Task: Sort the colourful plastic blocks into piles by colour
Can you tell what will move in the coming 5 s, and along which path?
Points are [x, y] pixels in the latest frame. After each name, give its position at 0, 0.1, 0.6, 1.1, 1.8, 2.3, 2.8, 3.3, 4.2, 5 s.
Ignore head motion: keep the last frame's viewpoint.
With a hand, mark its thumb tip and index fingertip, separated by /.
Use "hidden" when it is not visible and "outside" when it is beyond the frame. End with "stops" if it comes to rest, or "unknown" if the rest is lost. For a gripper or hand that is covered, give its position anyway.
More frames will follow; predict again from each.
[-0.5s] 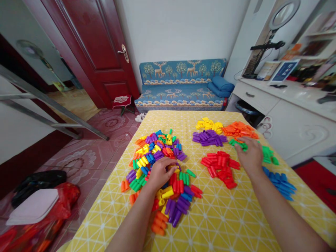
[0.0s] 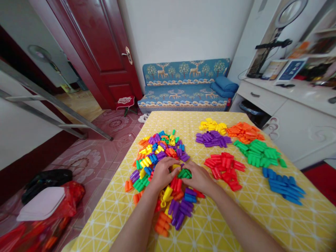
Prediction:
green plastic block: [184, 174] [186, 169] [184, 165] [185, 166] [185, 166] [183, 167] stops
left hand: [180, 169]/[182, 164] [181, 169]/[183, 163] [182, 171]/[183, 162] [181, 171]/[183, 164] [178, 169]/[184, 162] [177, 167]/[182, 161] [174, 161]/[172, 151] [180, 170]/[182, 159] [177, 165]/[180, 160] [178, 166]/[182, 161]
right hand: [184, 179]/[182, 171] [183, 173]/[183, 168] [183, 167]/[180, 165] [185, 166]/[184, 164] [185, 168]/[184, 165] [184, 169]/[182, 166] [184, 168]/[183, 163] [183, 168]/[183, 164] [180, 172]/[179, 168] [183, 170]/[182, 167]

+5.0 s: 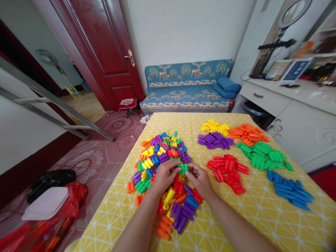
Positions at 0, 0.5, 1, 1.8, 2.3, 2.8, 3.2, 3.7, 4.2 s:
green plastic block: [184, 168] [243, 143] [252, 147] hidden hidden hidden hidden hidden hidden
purple plastic block: [186, 158] [186, 158] [186, 158] [186, 158] [189, 164] [188, 173] [187, 174] [190, 170] [196, 163]
right hand: [186, 172]/[184, 169] [245, 146]/[249, 143] [255, 143]/[255, 145] [189, 165]/[180, 153] [186, 166]/[182, 161] [184, 176]/[181, 174] [183, 176]/[179, 173] [184, 169]/[181, 168] [191, 161]/[189, 156]

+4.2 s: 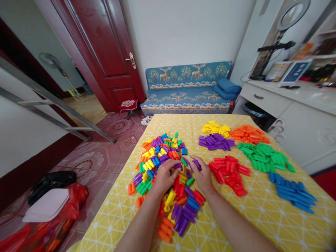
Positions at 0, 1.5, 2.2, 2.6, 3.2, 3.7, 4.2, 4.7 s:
purple plastic block: [197, 165] [182, 166] [182, 167] [183, 166] [183, 165] [183, 167] [184, 168] [190, 156]
right hand: [192, 163]/[190, 158] [186, 170]/[183, 156] [183, 172]/[182, 163] [187, 168]/[183, 163] [187, 168]/[183, 163] [186, 169]/[183, 164] [182, 173]/[183, 164] [190, 160]/[190, 152]

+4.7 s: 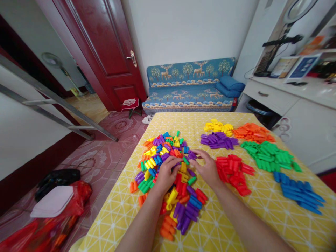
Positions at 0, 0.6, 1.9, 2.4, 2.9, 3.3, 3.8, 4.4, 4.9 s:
purple plastic block: [192, 155] [212, 138] [221, 152] [221, 152] [221, 152] [221, 152] [221, 152] [221, 152] [223, 147]
purple plastic block: [187, 157] [187, 157] [186, 165] [184, 167] [185, 166] [185, 166] [207, 138] hidden hidden
right hand: [192, 159]/[192, 151] [213, 140]/[211, 135] [184, 172]/[182, 160] [186, 170]/[184, 165] [184, 171]/[183, 162] [185, 170]/[186, 161] [206, 140]/[204, 135] [216, 141]/[219, 143] [220, 148]/[222, 146]

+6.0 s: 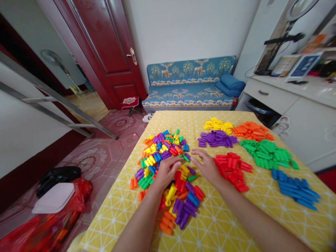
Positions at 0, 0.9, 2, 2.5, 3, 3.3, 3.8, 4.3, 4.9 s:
yellow plastic block: [185, 169] hidden hidden hidden [188, 169] [188, 165] [192, 169] [190, 164] [193, 161]
left hand: [180, 163]/[184, 161] [187, 163]/[188, 161] [190, 169]/[192, 166] [189, 162]/[191, 163] [180, 158]/[181, 156] [184, 163]/[185, 164] stops
right hand: [194, 156]/[192, 153] [192, 160]/[188, 160] [191, 160]/[188, 161] [190, 161]/[188, 162] [190, 172]/[184, 165] [191, 165]/[188, 160] [195, 171]/[190, 167] [191, 166]/[190, 162] [195, 161]/[197, 160]

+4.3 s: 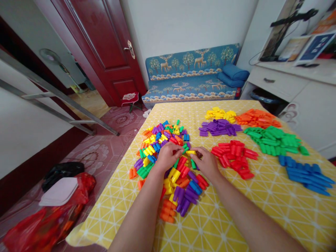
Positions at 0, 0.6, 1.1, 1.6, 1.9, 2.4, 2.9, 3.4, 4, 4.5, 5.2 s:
yellow plastic block: [191, 152] [194, 148] [208, 117] [215, 112] hidden hidden hidden hidden hidden hidden hidden
left hand: [182, 151]/[185, 151] [182, 151]/[185, 150] [181, 150]/[184, 150] [181, 150]/[185, 149] [181, 150]/[183, 150] [182, 149]/[184, 150] [181, 149]/[184, 149] [182, 150]/[184, 149] [181, 149]/[184, 144] [176, 142]/[178, 145] [183, 147]/[183, 149]
right hand: [192, 154]/[191, 151] [195, 148]/[198, 148] [210, 119]/[212, 118] [215, 109]/[219, 110] [199, 128]/[198, 125] [186, 154]/[181, 145] [184, 154]/[179, 146] [187, 149]/[187, 141] [187, 147]/[187, 143] [185, 153]/[183, 152] [184, 150]/[183, 147]

